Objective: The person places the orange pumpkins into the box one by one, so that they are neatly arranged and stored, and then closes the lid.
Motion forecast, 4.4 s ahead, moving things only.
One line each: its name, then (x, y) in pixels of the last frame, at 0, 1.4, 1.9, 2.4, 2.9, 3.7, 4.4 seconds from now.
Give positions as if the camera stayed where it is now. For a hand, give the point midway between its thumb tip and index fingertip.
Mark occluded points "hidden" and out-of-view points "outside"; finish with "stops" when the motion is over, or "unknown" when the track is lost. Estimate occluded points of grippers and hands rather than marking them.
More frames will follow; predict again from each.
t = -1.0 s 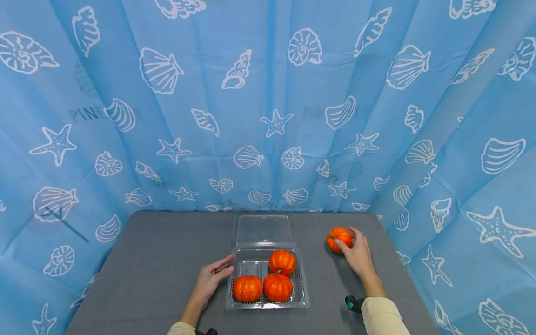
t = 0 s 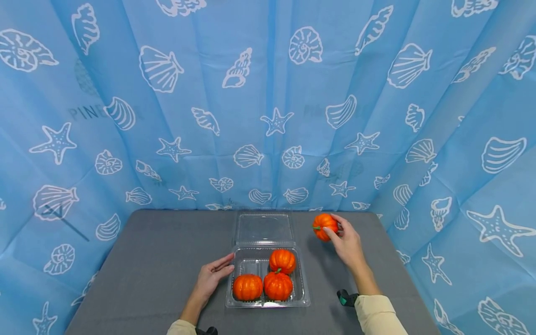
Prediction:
small orange pumpkin: (326, 227) (286, 233) (276, 237) (261, 249) (252, 257) (248, 261) (248, 262)
right hand: (333, 222) (293, 232) (281, 238) (267, 250) (257, 257) (253, 260) (273, 244)

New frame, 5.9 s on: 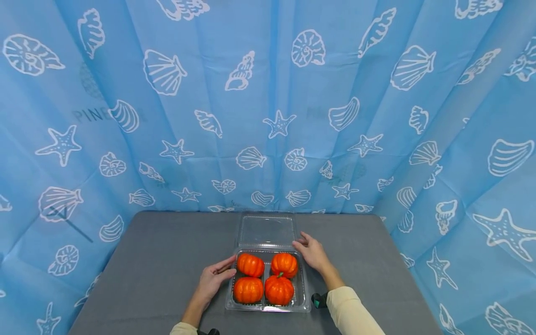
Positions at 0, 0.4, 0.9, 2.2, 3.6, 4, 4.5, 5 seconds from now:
right hand: (303, 237) (304, 237) (304, 233) (307, 233) (311, 258) (311, 264) stops

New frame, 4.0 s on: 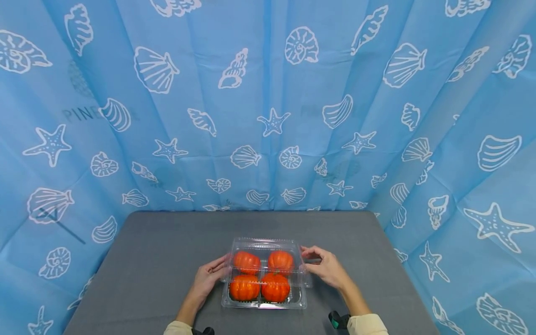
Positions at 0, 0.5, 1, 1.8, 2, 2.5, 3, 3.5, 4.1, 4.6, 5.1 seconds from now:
small orange pumpkin: (246, 263) (246, 263) (246, 263) (248, 257) (247, 251) (248, 239) stops
clear plastic clamshell box: (264, 274) (264, 275) (264, 275) (265, 268) (264, 264) (263, 251) stops
left hand: (235, 260) (234, 257) (235, 258) (236, 258) (235, 254) (233, 258) (235, 267) (238, 272) stops
right hand: (306, 261) (306, 266) (305, 264) (305, 266) (304, 261) (302, 251) (306, 258) (305, 271) stops

